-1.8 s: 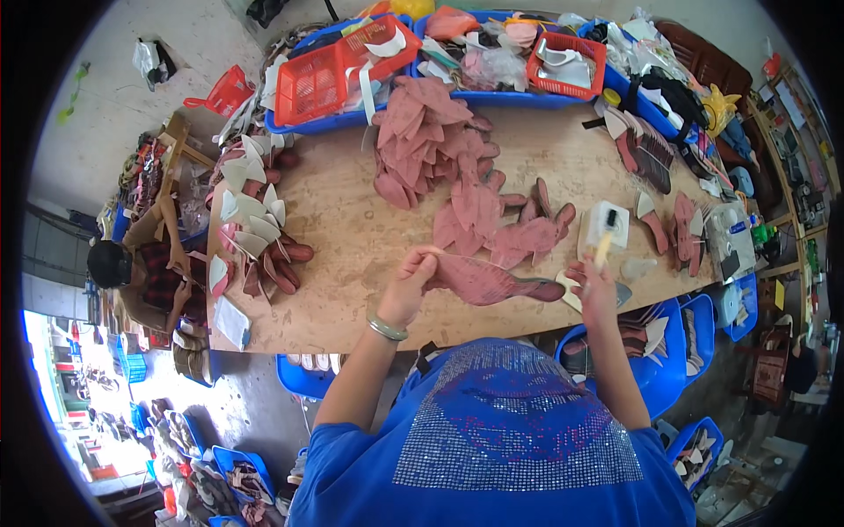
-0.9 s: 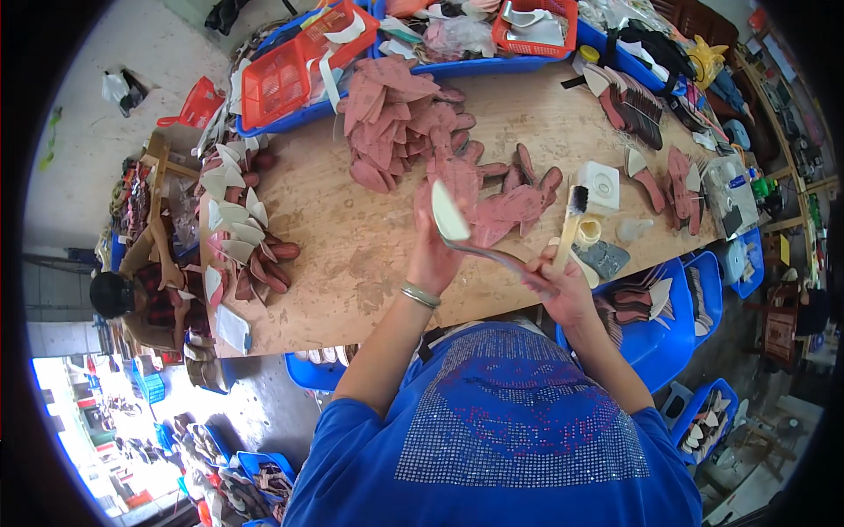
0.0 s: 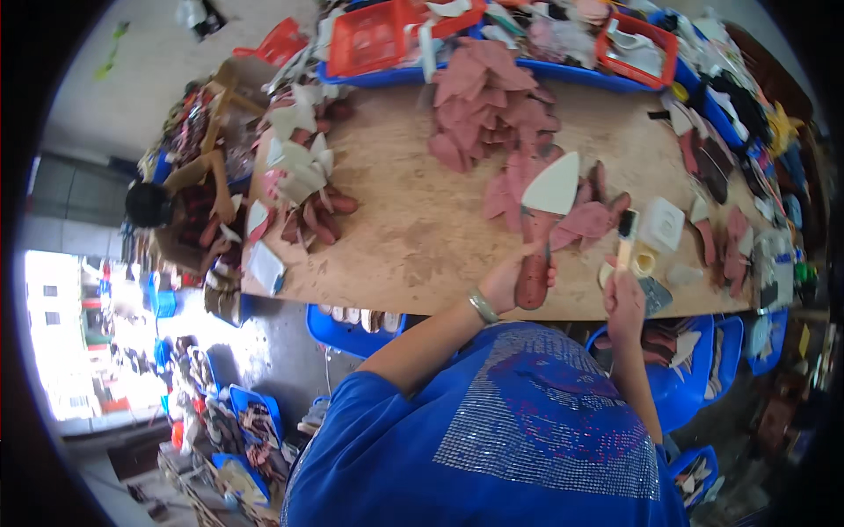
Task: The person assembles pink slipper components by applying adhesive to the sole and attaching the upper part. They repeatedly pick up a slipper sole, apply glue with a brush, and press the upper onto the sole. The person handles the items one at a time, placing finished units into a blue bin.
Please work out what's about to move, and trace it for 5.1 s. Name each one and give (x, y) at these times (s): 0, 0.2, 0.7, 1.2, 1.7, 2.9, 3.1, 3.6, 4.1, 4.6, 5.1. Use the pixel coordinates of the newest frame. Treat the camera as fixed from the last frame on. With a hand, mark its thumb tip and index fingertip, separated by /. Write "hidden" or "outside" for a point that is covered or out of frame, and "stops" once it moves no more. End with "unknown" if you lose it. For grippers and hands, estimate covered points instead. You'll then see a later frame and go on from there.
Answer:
wooden-handled glue brush: (625, 245) (650, 250) (662, 290) (648, 268) (646, 273) (587, 254) (660, 252) (647, 265) (645, 275) (623, 252) (614, 246)
pink sole with white pointed toe: (541, 227) (529, 222) (531, 240) (553, 260) (558, 262) (557, 269) (546, 252) (574, 266) (568, 258) (570, 269) (562, 268)
left hand: (536, 242)/(551, 254) (523, 244)/(535, 255) (517, 259)/(534, 256) (542, 273)/(552, 280) (552, 285)/(559, 282) (544, 276)/(559, 283) (535, 272)/(540, 272) (545, 303)/(545, 266) (547, 296)/(537, 260) (534, 309)/(535, 275) (527, 303)/(527, 272)
right hand: (620, 272)/(610, 261) (653, 281)/(647, 268) (666, 302)/(668, 298) (653, 274)/(654, 278) (652, 288)/(653, 292) (608, 269)/(611, 254) (664, 273)/(666, 267) (653, 276)/(652, 279) (653, 294)/(652, 291) (636, 276)/(638, 267) (627, 267)/(627, 257)

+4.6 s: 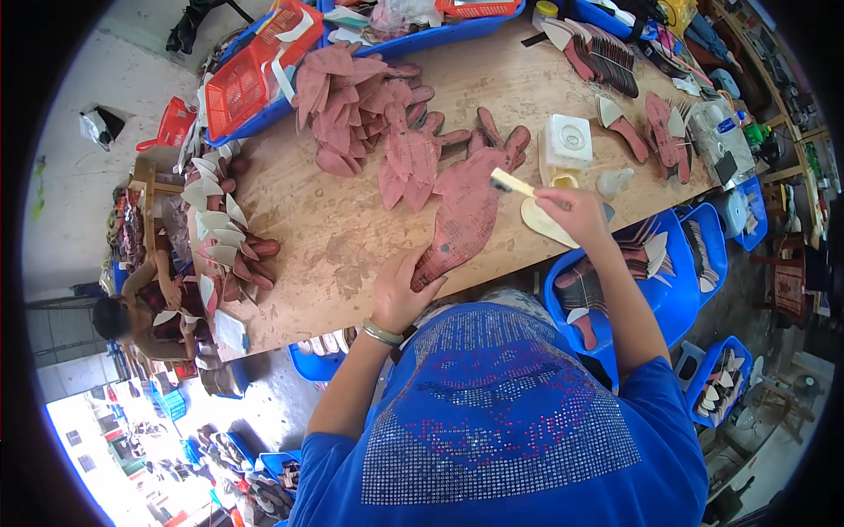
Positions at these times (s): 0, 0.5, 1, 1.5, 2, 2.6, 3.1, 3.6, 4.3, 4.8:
wooden-handled glue brush: (518, 186) (498, 184) (540, 162) (492, 170) (496, 157) (430, 205) (446, 191) (481, 192) (479, 188) (517, 176)
pink sole with white pointed toe: (460, 227) (449, 230) (452, 207) (462, 215) (417, 210) (358, 218) (285, 209) (284, 173) (277, 168) (277, 168)
left hand: (443, 279)/(426, 247) (435, 277)/(417, 247) (431, 250)/(415, 215) (437, 258)/(422, 223) (426, 261)/(402, 230) (399, 251)/(372, 233) (303, 221)/(308, 221) (293, 184)/(298, 191) (289, 183)/(288, 189) (396, 144)/(417, 123)
right hand: (543, 204)/(543, 195) (521, 199)/(518, 189) (562, 175)/(561, 167) (522, 191)/(520, 179) (525, 173)/(522, 162) (461, 217)/(455, 205) (472, 208)/(469, 195) (496, 211)/(498, 199) (495, 209)/(496, 199) (532, 199)/(530, 192)

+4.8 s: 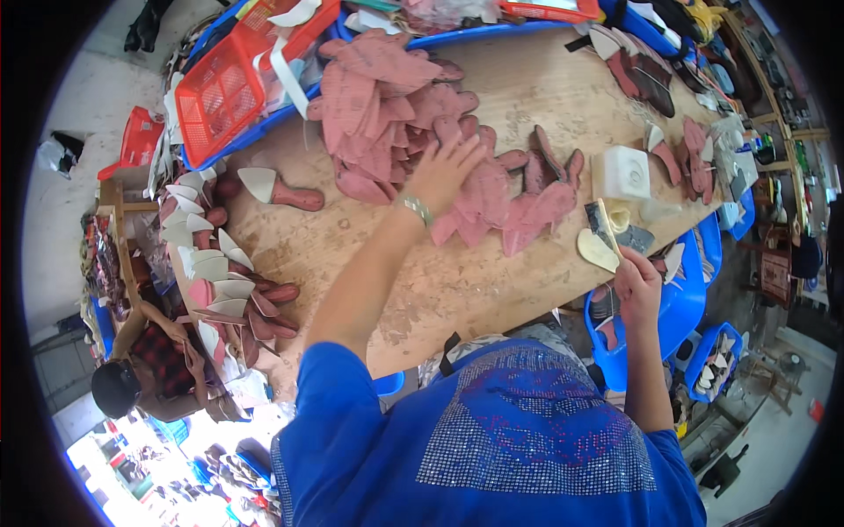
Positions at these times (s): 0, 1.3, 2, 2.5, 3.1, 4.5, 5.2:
wooden-handled glue brush: (607, 232) (665, 267) (659, 256) (659, 247) (661, 253) (648, 226) (621, 220)
pink sole with white pointed toe: (485, 182) (485, 182) (477, 183) (485, 178) (498, 124) (515, 271) (556, 266)
left hand: (452, 171)/(481, 148) (450, 163)/(474, 156) (444, 167)/(468, 156) (452, 170)/(468, 154) (481, 135)/(476, 122) (493, 275)/(521, 269) (556, 278)/(563, 268)
right hand: (624, 260)/(618, 248) (670, 295)/(666, 281) (665, 285)/(661, 271) (666, 279)/(661, 264) (669, 283)/(663, 269) (661, 241)/(660, 231) (631, 231)/(633, 235)

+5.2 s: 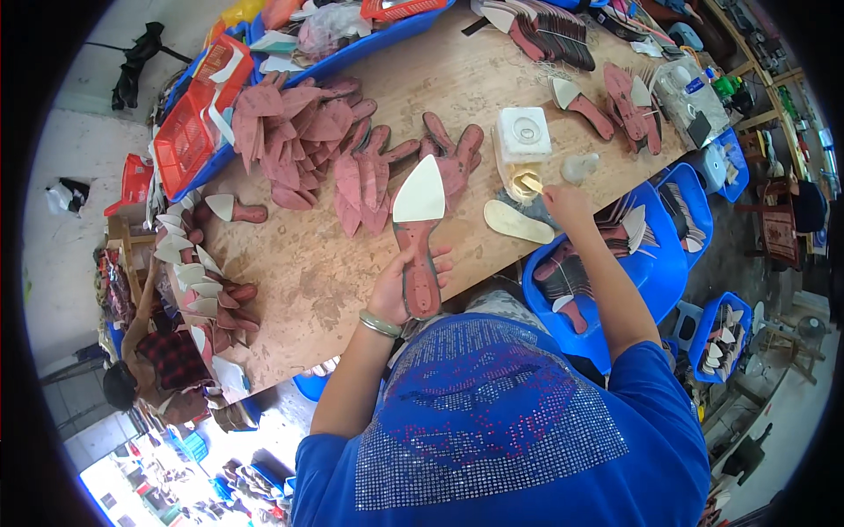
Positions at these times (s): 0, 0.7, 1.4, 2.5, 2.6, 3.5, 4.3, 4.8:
wooden-handled glue brush: (533, 184) (519, 172) (609, 181) (513, 207) (522, 204) (488, 179) (467, 198) (418, 190)
pink sole with white pointed toe: (417, 233) (449, 239) (512, 232) (387, 227) (397, 229) (417, 249) (415, 251) (379, 260)
left hand: (411, 244)/(435, 236) (455, 261)/(468, 263) (512, 251)/(522, 263) (386, 256)/(397, 238) (397, 260)/(397, 237) (408, 296)/(385, 263) (398, 299)/(377, 271) (378, 307)/(350, 283)
right hand: (546, 194)/(552, 198) (536, 200)/(535, 189) (611, 214)/(613, 203) (531, 234)/(531, 223) (540, 232)/(541, 220) (514, 209)/(512, 195) (487, 223)/(489, 214) (457, 210)/(455, 196)

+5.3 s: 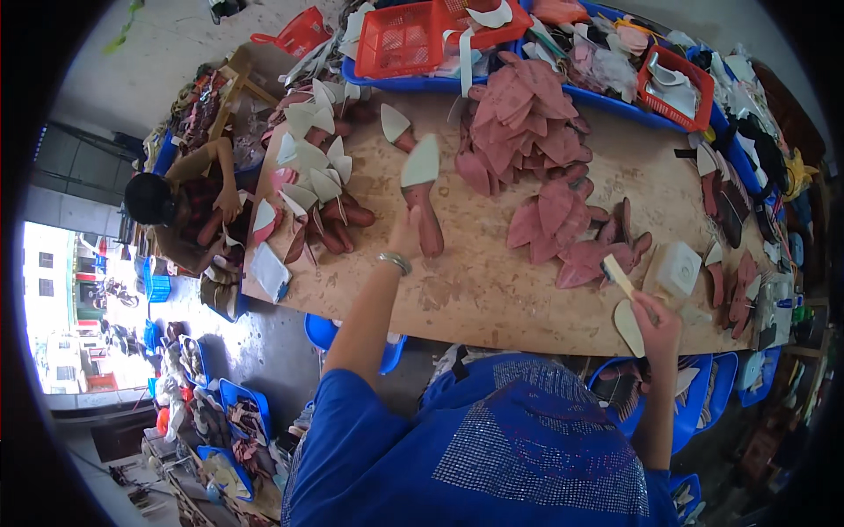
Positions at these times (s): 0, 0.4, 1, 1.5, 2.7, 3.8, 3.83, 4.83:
wooden-handled glue brush: (622, 281) (621, 298) (618, 286) (629, 294) (665, 331) (632, 317) (627, 316) (673, 290)
pink sole with white pointed toe: (421, 192) (414, 142) stops
pink sole with white pointed toe: hidden hidden hidden hidden (567, 209) (585, 301) (587, 303) (568, 282)
left hand: (419, 207)/(418, 208) (409, 151)/(404, 150) (410, 151)/(402, 139) (511, 197)/(523, 181) (542, 209)/(567, 180) (582, 317)/(585, 322) (585, 320)/(588, 324) (561, 306)/(558, 301)
right hand: (638, 306)/(640, 297) (632, 324)/(635, 317) (627, 311)/(632, 303) (637, 322)/(641, 314) (666, 353)/(669, 348) (643, 347)/(647, 337) (637, 347)/(641, 335) (678, 312)/(679, 304)

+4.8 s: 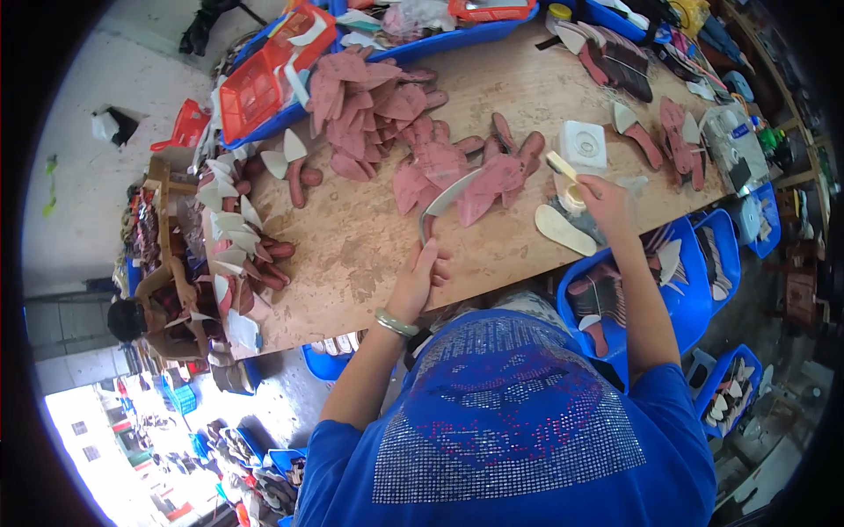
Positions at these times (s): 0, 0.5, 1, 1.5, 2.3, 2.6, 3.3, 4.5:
wooden-handled glue brush: (564, 169) (581, 196) (549, 209) (516, 186) (446, 223) (447, 213) (425, 181) (467, 188)
pink sole with white pointed toe: (433, 217) (477, 222) (461, 218) (456, 225) (453, 235) (434, 242) (389, 226) (298, 189)
left hand: (431, 242)/(440, 239) (466, 272)/(443, 238) (458, 258)/(433, 234) (448, 271)/(424, 244) (437, 279)/(416, 253) (424, 284)/(401, 257) (388, 272)/(364, 246) (306, 188)/(312, 191)
right hand: (583, 187)/(582, 179) (594, 204)/(594, 207) (570, 229)/(570, 222) (545, 205)/(544, 194) (488, 236)/(488, 227) (483, 226)/(481, 217) (453, 186)/(453, 177) (487, 201)/(489, 192)

